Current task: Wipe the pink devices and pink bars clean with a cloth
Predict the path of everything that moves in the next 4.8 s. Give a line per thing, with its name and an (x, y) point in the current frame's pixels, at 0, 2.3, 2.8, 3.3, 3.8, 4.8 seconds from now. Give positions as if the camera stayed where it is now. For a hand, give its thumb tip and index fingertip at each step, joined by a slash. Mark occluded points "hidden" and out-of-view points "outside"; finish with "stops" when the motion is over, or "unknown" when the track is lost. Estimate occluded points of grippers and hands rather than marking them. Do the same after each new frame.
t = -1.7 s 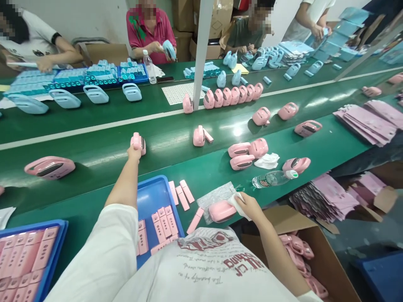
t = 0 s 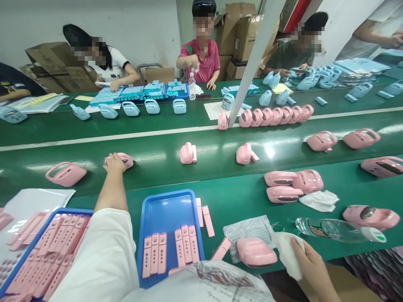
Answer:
pink device with handle: (122, 161) (209, 232) (218, 225) (222, 225) (228, 235) (258, 255)
white cloth: (288, 252) (365, 214) (266, 203) (231, 210) (236, 218) (295, 202)
clear plastic bottle: (337, 230) (340, 226) (253, 188) (192, 199) (199, 194) (322, 227)
left hand: (131, 161)/(122, 153) (209, 230)/(205, 224) (235, 237)/(217, 200) (236, 232)/(217, 202) (233, 220)/(222, 206) (243, 222)/(241, 204)
right hand: (290, 239)/(288, 242) (396, 224)/(389, 222) (263, 194)/(261, 191) (235, 206)/(232, 202) (237, 208)/(236, 211) (314, 217)/(290, 200)

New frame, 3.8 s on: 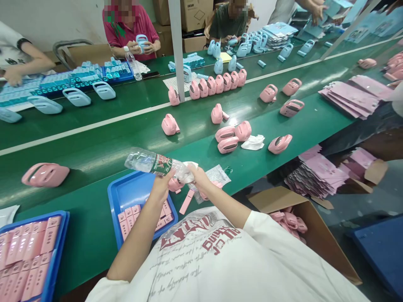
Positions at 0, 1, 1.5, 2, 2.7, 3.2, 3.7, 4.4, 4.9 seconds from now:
pink device with handle: (174, 180) (172, 172) (166, 169) (170, 182) (174, 175) (173, 174) (172, 160) (168, 164) (151, 161)
white cloth: (187, 171) (212, 141) (182, 163) (192, 180) (193, 175) (190, 158) (194, 157) (176, 181) (195, 193)
clear plastic bottle: (154, 164) (243, 156) stops
left hand: (177, 169)/(172, 165) (161, 157)/(165, 148) (155, 144)/(166, 145) (178, 139)/(179, 144) (182, 189)/(167, 169) (184, 188)/(161, 161) (161, 161)/(169, 160) (156, 164)/(171, 162) (158, 169)/(147, 161)
right hand: (187, 164)/(186, 166) (219, 144)/(213, 142) (173, 193)/(164, 178) (183, 181)/(172, 162) (186, 163)/(178, 163) (185, 166)/(174, 149) (188, 159)/(179, 158) (166, 190)/(164, 176) (168, 172)/(169, 171)

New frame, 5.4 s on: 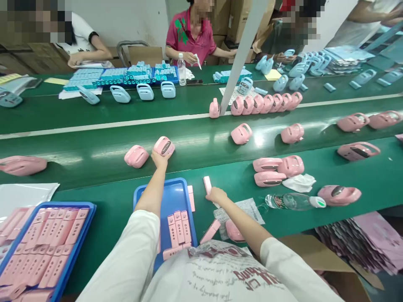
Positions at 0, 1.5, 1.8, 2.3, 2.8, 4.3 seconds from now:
pink device with handle: (164, 148) (260, 203) stops
pink device with handle: (136, 156) (208, 247) (212, 253) (232, 246) (182, 224) (215, 236)
white cloth: (215, 203) (216, 217) (233, 214) (231, 214) (230, 214) (221, 211)
pink bar: (207, 185) (271, 201) stops
left hand: (172, 154)/(160, 148) (206, 210)/(200, 207) (214, 220)/(204, 214) (213, 235)/(207, 207) (200, 253)/(169, 216) (217, 241)/(202, 209)
right hand: (201, 189)/(202, 187) (218, 251)/(203, 207) (250, 228)/(209, 202) (251, 246)/(221, 209) (245, 193)/(221, 193) (215, 219)/(197, 209)

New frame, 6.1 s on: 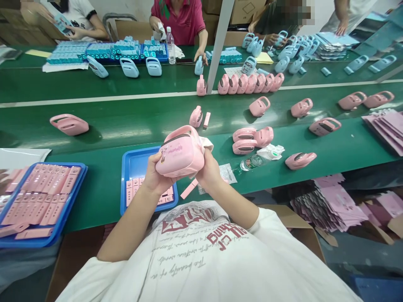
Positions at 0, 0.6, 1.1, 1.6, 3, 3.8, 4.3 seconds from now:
pink device with handle: (180, 154) (184, 158) (183, 157) (172, 146) (157, 120) stops
white cloth: (206, 145) (208, 142) (209, 140) (188, 157) (184, 158) (190, 156) (175, 164)
pink bar: (140, 188) (140, 188) (140, 188) (140, 188) (140, 188) (147, 183) (174, 186)
left hand: (163, 151)/(178, 147) (162, 150)/(180, 150) (187, 174)/(174, 148) (181, 162)/(162, 137) (151, 142)/(142, 135) (151, 186)/(151, 185) (179, 178)/(182, 180)

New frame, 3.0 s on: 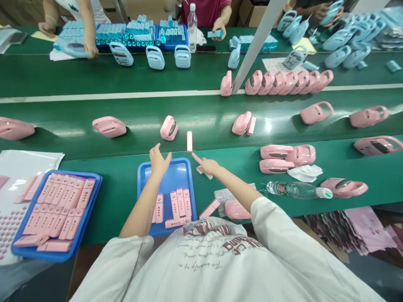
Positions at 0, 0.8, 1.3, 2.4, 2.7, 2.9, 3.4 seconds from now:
white cloth: (204, 171) (215, 177) (217, 223) (249, 224) (243, 211) (244, 231) (362, 189)
pink bar: (159, 208) (166, 202) (210, 246) (218, 232) (207, 230) (210, 238) (228, 236)
left hand: (170, 153)/(159, 144) (169, 206)/(169, 203) (218, 235)/(217, 228) (218, 221)/(224, 214) (205, 214)/(211, 213) (212, 215)/(223, 212) (232, 230)/(232, 214)
right hand: (199, 170)/(194, 160) (223, 168)/(216, 170) (230, 241)/(202, 218) (257, 256)/(223, 216) (231, 267)/(207, 246) (255, 259)/(231, 244) (382, 198)/(377, 192)

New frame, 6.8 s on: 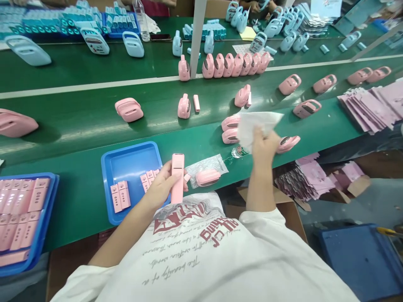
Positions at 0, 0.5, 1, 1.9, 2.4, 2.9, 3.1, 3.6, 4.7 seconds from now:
pink device with handle: (129, 110) (129, 110) (129, 110) (129, 110) (129, 110) (129, 110) (129, 110) (129, 110) (164, 110)
white cloth: (257, 128) (172, 150) (171, 147) (186, 160) (170, 159) (170, 156) (172, 157) (182, 138) (176, 115)
pink bar: (178, 178) (172, 180) (171, 180) (169, 184) (169, 186) (163, 182) (165, 182) (154, 170) (132, 177)
left hand: (184, 173)/(182, 165) (158, 161)/(182, 166) (153, 163)/(178, 155) (141, 169)/(176, 156) (148, 164)/(177, 160) (149, 159)/(176, 159) (153, 159)/(176, 164) (145, 151)/(165, 156) (118, 163)/(134, 156)
right hand: (255, 128)/(249, 128) (178, 173)/(166, 158) (182, 165)/(173, 163) (181, 166)/(173, 158) (177, 175)/(160, 160) (175, 167)/(159, 155) (177, 165)/(159, 160) (186, 122)/(169, 138) (171, 110)/(172, 108)

